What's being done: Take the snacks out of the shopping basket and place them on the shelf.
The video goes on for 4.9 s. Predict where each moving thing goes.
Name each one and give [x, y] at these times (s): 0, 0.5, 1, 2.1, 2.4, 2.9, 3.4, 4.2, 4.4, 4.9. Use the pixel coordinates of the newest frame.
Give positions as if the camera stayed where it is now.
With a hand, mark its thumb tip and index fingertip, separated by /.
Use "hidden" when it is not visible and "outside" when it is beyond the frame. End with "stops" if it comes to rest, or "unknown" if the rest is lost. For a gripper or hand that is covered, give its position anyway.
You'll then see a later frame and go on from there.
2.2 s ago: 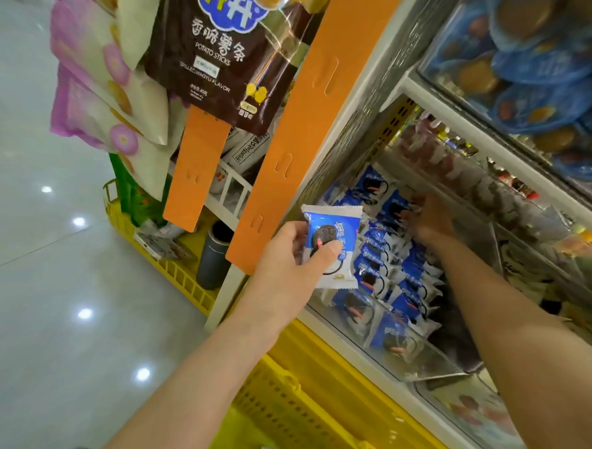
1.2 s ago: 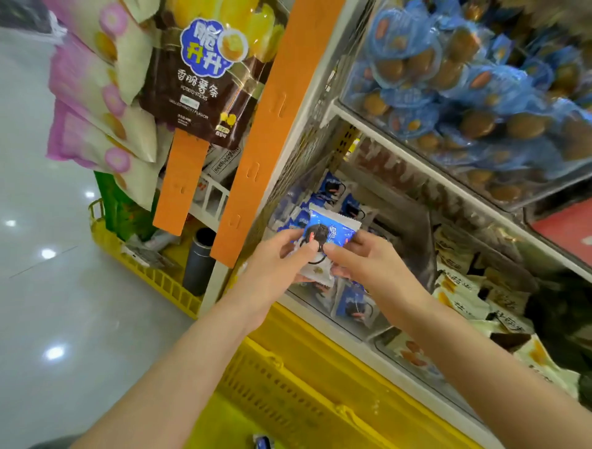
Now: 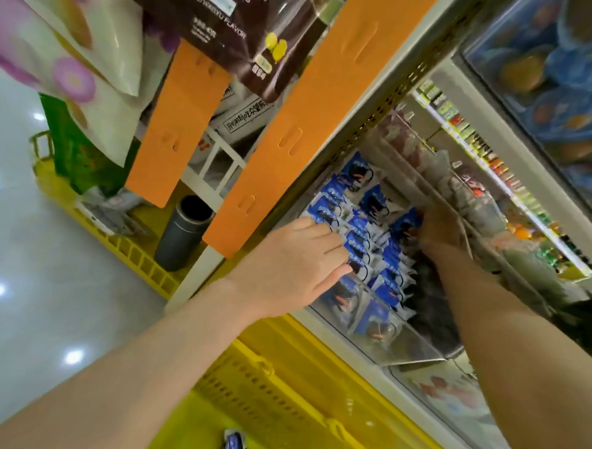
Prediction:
blue and white Oreo packet: [376, 204] [375, 203] [381, 200] [406, 223] stops
left hand: [350, 259]/[336, 264] [349, 255]/[338, 258] [344, 256]/[335, 258] [223, 402]/[228, 372] [119, 413]/[109, 410] [132, 407]/[107, 415] [121, 402]/[111, 389] outside outside outside
right hand: [419, 225]/[419, 213] [366, 207]/[373, 191] [391, 195]/[392, 183] outside/[340, 428] outside outside/[245, 431] outside/[213, 443] outside outside outside

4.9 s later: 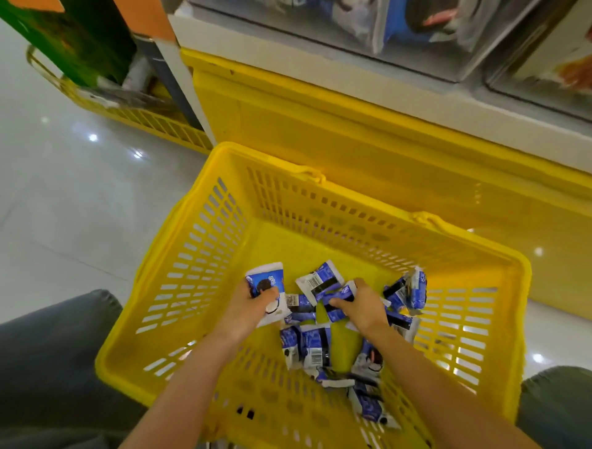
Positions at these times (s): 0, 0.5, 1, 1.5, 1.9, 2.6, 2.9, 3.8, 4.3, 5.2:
blue and white Oreo packet: [268, 293] [256, 291] [236, 266] [239, 270] [229, 271] hidden hidden outside outside outside
blue and white Oreo packet: [340, 301] [273, 299] [258, 281] [258, 286] [255, 288] [94, 183] hidden outside outside outside
blue and white Oreo packet: [320, 281] [320, 281] [309, 261] [307, 258] [305, 263] [437, 97] hidden outside outside outside
left hand: [278, 286]/[276, 278] [271, 266]/[286, 278] [263, 265]/[253, 249] [264, 268]/[252, 252] [267, 268]/[256, 241] unknown
right hand: [330, 297]/[347, 282] [282, 306]/[276, 299] [309, 269]/[308, 254] [308, 255]/[306, 255] [297, 256]/[288, 261] [414, 118]/[415, 65] unknown

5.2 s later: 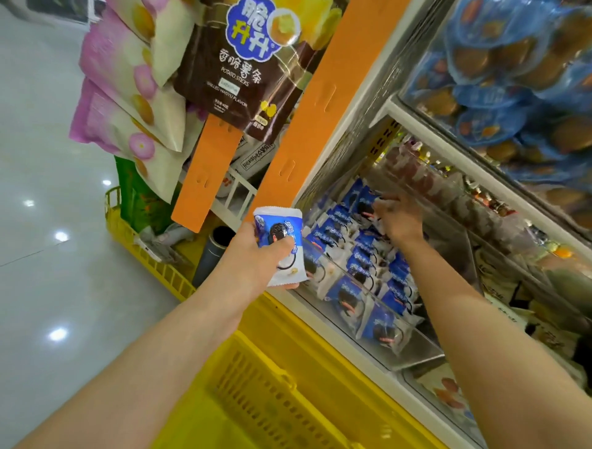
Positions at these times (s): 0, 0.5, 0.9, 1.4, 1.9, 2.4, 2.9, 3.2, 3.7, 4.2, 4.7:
blue and white Oreo packet: [280, 245] [294, 249] [324, 280] [357, 281] [388, 282] [414, 256] [388, 226] [384, 226] [386, 228] [389, 229] [392, 230]
blue and white Oreo packet: [368, 205] [355, 204] [342, 223] [342, 223] [342, 223] [342, 223] [342, 223] [342, 223] [352, 203] [349, 212] [351, 213]
left hand: [293, 237]/[281, 223] [310, 257]/[296, 226] [341, 292]/[328, 267] [354, 267]/[347, 242] [387, 287]/[380, 265] [380, 254]/[383, 228] [343, 257]/[333, 270] [346, 257]/[335, 272] [345, 261]/[336, 269] [343, 262]/[332, 269] [338, 270]/[351, 252]
right hand: [373, 200]/[379, 197] [360, 205]/[370, 199] [367, 238]/[365, 224] [358, 296]/[368, 274] [389, 287]/[387, 274] [409, 263]/[420, 238] [385, 227]/[398, 219] [376, 210]/[393, 195] [352, 200]/[364, 200] [354, 204]/[362, 199] [379, 259]/[380, 240]

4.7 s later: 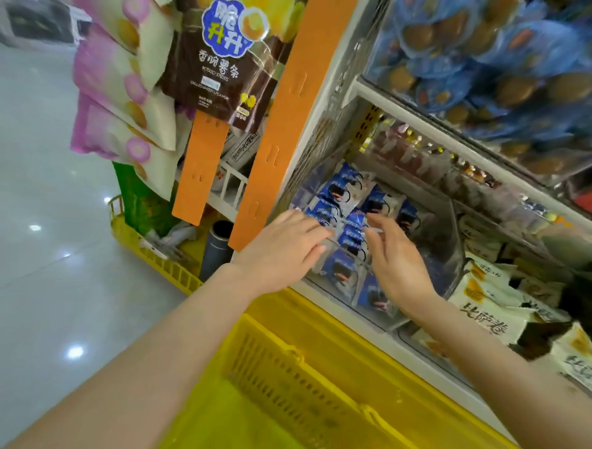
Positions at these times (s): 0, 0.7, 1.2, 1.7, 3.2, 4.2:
blue and white Oreo packet: hidden outside outside [268, 436] outside outside
left hand: [327, 240]/[338, 225] [187, 370]/[183, 365] [181, 372]/[171, 379] [225, 407]/[223, 395] [259, 448]/[247, 441] outside/[232, 435]
right hand: [364, 227]/[365, 212] outside/[280, 444] outside [254, 445]/[272, 432] outside/[244, 443] outside

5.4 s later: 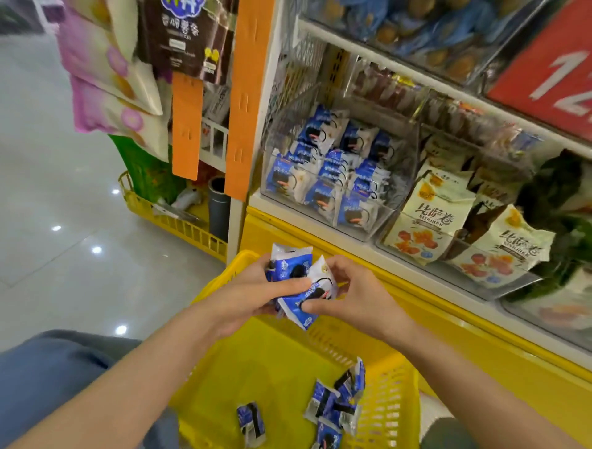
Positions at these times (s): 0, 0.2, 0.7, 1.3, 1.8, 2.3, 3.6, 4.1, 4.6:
blue and white Oreo packet: [280, 268] [286, 236] [275, 171] [260, 162] [264, 163] [264, 160] [337, 130] [302, 150] [301, 151]
blue and white Oreo packet: [292, 266] [305, 227] [290, 163] [270, 150] [270, 147] [313, 114] [309, 119] stops
blue and white Oreo packet: [309, 293] [319, 251] [349, 140] [314, 136] [301, 123] hidden hidden hidden hidden
left hand: [311, 284]/[305, 257] [318, 236]/[313, 224] [289, 155]/[289, 161] [270, 140]/[272, 145] [266, 137]/[269, 138] [268, 151]/[261, 142] [298, 148]/[301, 135] [299, 160]/[302, 167] [293, 165]/[300, 160]
right hand: [299, 304]/[310, 276] [310, 266]/[319, 241] [345, 134]/[353, 145] [314, 132]/[331, 136] [306, 106]/[307, 116] [309, 116]/[319, 113] [337, 127]/[345, 116] [301, 148]/[306, 135] [326, 162]/[322, 155]

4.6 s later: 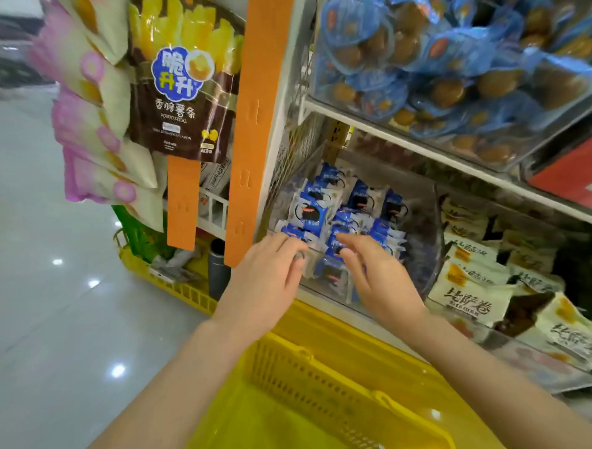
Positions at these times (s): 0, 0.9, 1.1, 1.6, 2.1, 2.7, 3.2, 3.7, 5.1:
blue and white Oreo packet: hidden outside outside outside outside outside outside outside [275, 298]
blue and white Oreo packet: hidden outside outside outside outside outside outside outside [254, 313]
blue and white Oreo packet: hidden outside outside outside outside outside outside outside [369, 196]
blue and white Oreo packet: hidden outside outside outside outside outside outside outside [329, 219]
left hand: [301, 254]/[309, 245] [201, 384]/[198, 381] [233, 398]/[235, 370] [294, 443]/[288, 436] [284, 448]/[276, 448] outside outside [286, 447]/[274, 448] [267, 284]/[262, 291]
right hand: [340, 249]/[333, 233] outside outside/[348, 442] [330, 439]/[328, 433] outside outside/[321, 445] outside outside [347, 199]/[370, 194]

